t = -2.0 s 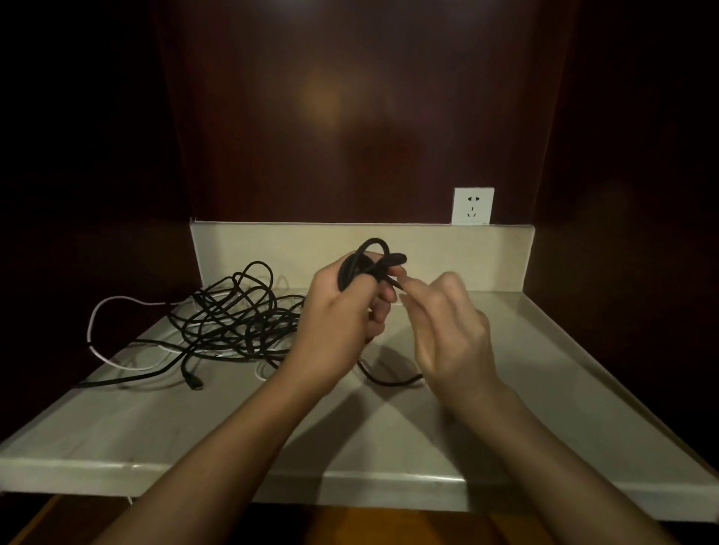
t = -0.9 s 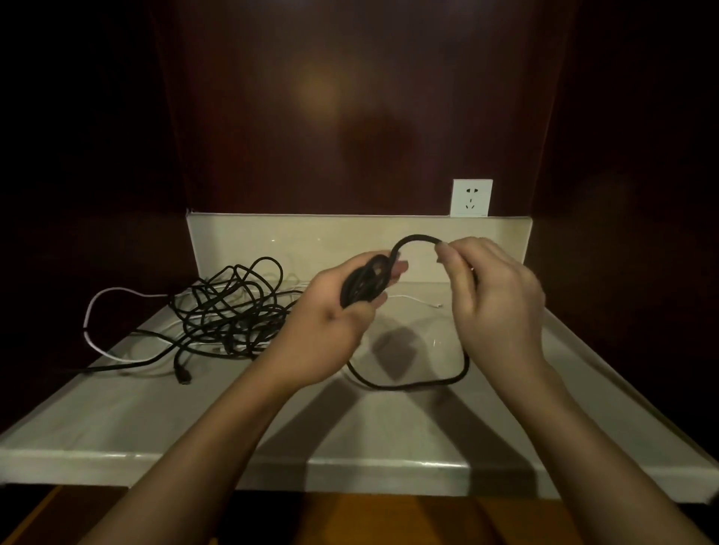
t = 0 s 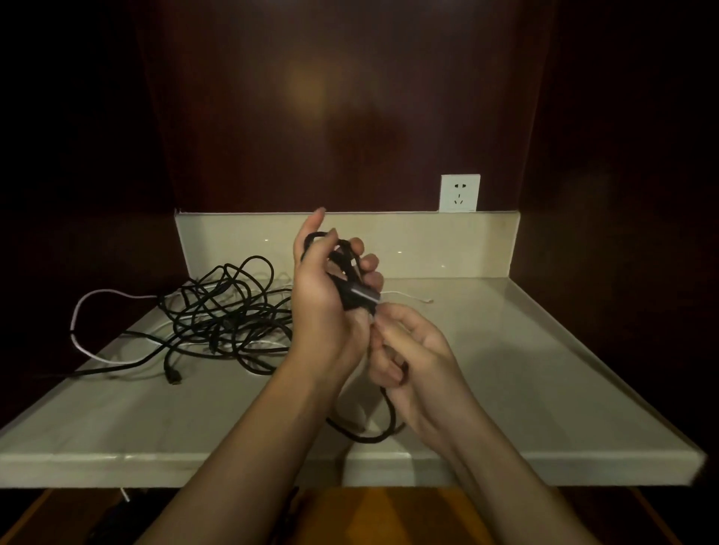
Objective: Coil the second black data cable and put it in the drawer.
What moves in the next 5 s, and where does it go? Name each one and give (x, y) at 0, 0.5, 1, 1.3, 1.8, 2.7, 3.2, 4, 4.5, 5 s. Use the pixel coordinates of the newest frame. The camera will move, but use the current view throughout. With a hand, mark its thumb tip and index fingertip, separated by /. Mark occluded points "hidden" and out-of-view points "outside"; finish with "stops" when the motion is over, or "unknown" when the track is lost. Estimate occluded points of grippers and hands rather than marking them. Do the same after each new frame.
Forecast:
black data cable: (348, 281) (350, 266) (353, 296) (317, 286) (314, 279) (264, 297) (208, 258) (265, 321) (246, 327) (246, 297)
left hand: (340, 234)/(334, 213) (372, 248)/(364, 216) (381, 299)/(382, 281) (310, 286)/(324, 265) (317, 302)/(351, 267) (267, 259)/(274, 249) (230, 241)/(225, 229) (283, 345)/(296, 333) (253, 310)/(298, 273) (239, 267)/(245, 249)
right hand: (373, 317)/(365, 321) (366, 381)/(364, 379) (425, 265)/(426, 256) (391, 278)/(389, 273) (346, 228)/(358, 213) (295, 341)/(293, 335) (295, 369)/(298, 375) (264, 323)/(284, 293) (283, 283)/(285, 275) (278, 340)/(281, 311)

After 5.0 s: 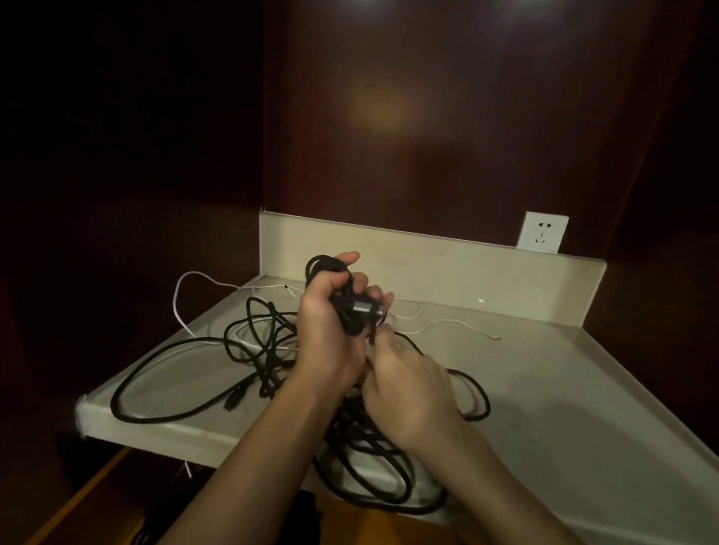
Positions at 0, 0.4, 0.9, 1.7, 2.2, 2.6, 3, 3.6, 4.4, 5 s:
black data cable: (348, 303) (314, 289) (376, 320) (403, 343) (395, 310) (373, 295) (375, 296) (384, 263) (402, 346) (380, 324)
left hand: (351, 274)/(359, 258) (336, 272)/(333, 262) (411, 311)/(400, 324) (409, 372)/(433, 362) (417, 297)/(458, 283) (381, 271)/(427, 245) (378, 261)/(406, 255) (405, 248)/(404, 229) (419, 363)/(445, 362) (394, 308)/(445, 283)
right hand: (370, 352)/(374, 323) (369, 389)/(364, 386) (378, 391)/(394, 374) (425, 338)/(430, 308) (426, 252)/(446, 266) (411, 325)/(421, 333) (395, 331)/(398, 382) (412, 383)/(419, 395) (426, 291)/(437, 293) (415, 351)/(413, 338)

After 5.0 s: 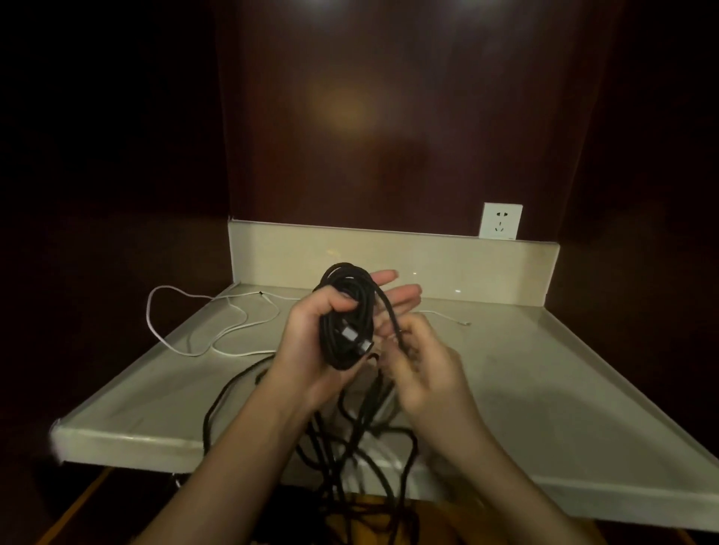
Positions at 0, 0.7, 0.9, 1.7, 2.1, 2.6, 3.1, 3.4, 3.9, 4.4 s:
black data cable: (346, 318) (329, 275) (325, 274) (352, 348) (357, 333) (339, 303) (339, 281) (367, 338) (364, 348) (349, 326)
left hand: (356, 301)/(403, 275) (346, 270)/(334, 241) (347, 259)/(335, 228) (368, 365)/(399, 353) (374, 325)/(416, 292) (344, 280)/(359, 259) (365, 267)/(354, 245) (416, 306)/(420, 339) (381, 364)/(410, 348) (358, 303)/(387, 277)
right hand: (381, 340)/(378, 329) (358, 372)/(349, 381) (353, 386)/(341, 396) (361, 307)/(387, 291) (410, 292)/(404, 304) (370, 354)/(366, 376) (360, 410)/(363, 440) (393, 340)/(388, 338) (395, 296)/(395, 305) (376, 359)/(371, 377)

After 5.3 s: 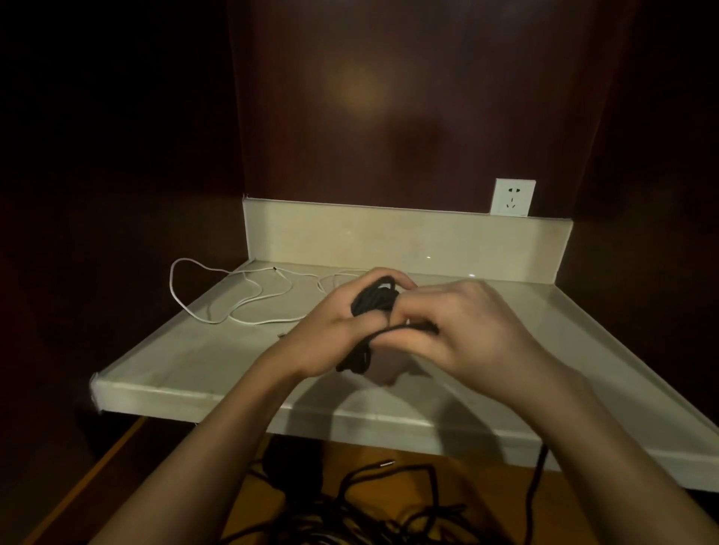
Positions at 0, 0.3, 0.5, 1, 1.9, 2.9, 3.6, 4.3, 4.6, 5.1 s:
black data cable: (372, 307) (378, 360) (369, 327) (362, 262) (399, 248) (389, 285) (367, 256) (400, 263) (395, 290) (394, 322)
left hand: (397, 315)/(415, 290) (418, 316)/(436, 337) (392, 337)/(407, 308) (360, 247)/(386, 223) (432, 239)/(416, 243) (398, 277)/(414, 264) (362, 238)/(394, 227) (422, 258)/(399, 240) (436, 280)/(414, 298) (415, 346)/(427, 324)
right hand: (373, 340)/(386, 339) (374, 321)/(419, 313) (379, 284)/(400, 292) (400, 262)/(389, 289) (388, 306)/(392, 312) (420, 234)/(435, 229) (399, 305)/(397, 322) (419, 331)/(414, 339) (421, 329)/(426, 321) (395, 296)/(403, 280)

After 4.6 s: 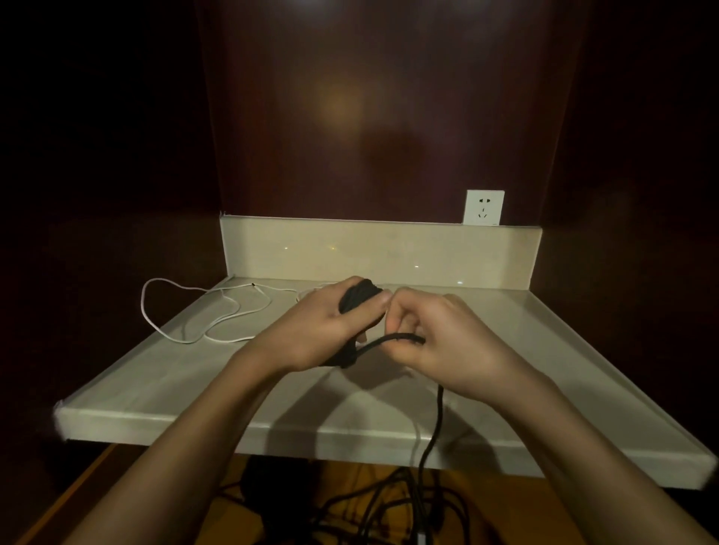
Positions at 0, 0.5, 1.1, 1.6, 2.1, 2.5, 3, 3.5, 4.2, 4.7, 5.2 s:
black data cable: (357, 303) (356, 335) (336, 306) (343, 307) (305, 289) (315, 270) (328, 260) (335, 277) (347, 276) (363, 365) (391, 313)
left hand: (394, 292)/(378, 310) (378, 358)/(390, 335) (346, 305)/(383, 292) (367, 322)/(365, 312) (328, 284)/(336, 269) (319, 261)/(351, 248) (345, 260)/(342, 258) (358, 260)/(340, 200) (326, 247)/(329, 248) (383, 332)/(374, 334) (371, 306)/(405, 298)
right hand: (384, 340)/(388, 333) (353, 310)/(362, 294) (386, 271)/(393, 286) (365, 301)/(351, 272) (362, 327)/(350, 316) (336, 281)/(308, 303) (356, 250)/(324, 280) (359, 249)/(354, 279) (350, 318)/(330, 331) (364, 341)/(379, 336) (398, 314)/(379, 309)

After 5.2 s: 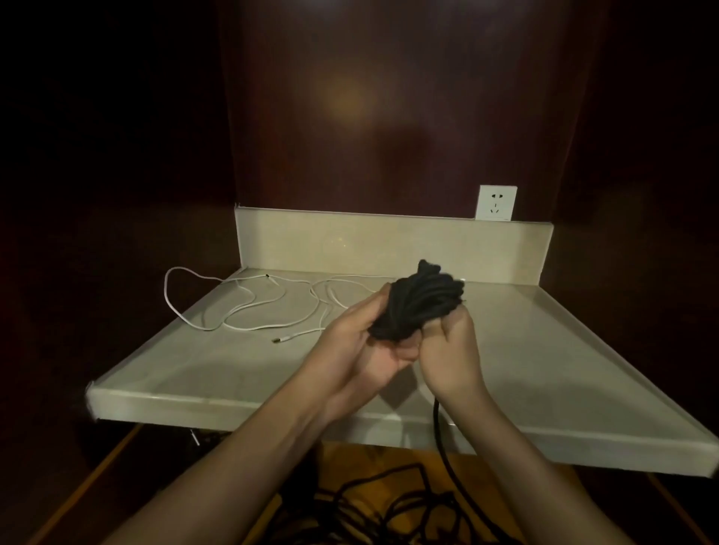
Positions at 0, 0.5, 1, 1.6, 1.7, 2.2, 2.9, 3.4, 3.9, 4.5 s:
black data cable: (416, 301) (389, 286) (390, 296) (379, 330) (374, 321) (337, 291) (349, 302) (339, 312) (341, 307) (349, 314)
left hand: (398, 293)/(432, 286) (352, 274)/(371, 280) (379, 279)/(367, 268) (373, 282)/(385, 300) (370, 284)/(386, 297) (358, 294)/(372, 302) (331, 304)/(330, 249) (328, 309)/(330, 242) (329, 289)/(345, 245) (329, 288)/(350, 251)
right hand: (419, 303)/(402, 298) (388, 323)/(372, 333) (372, 349)/(361, 339) (407, 285)/(405, 294) (408, 288)/(397, 296) (392, 306)/(373, 305) (379, 306)/(373, 307) (361, 298)/(374, 307) (353, 300)/(375, 300) (387, 298)/(373, 298)

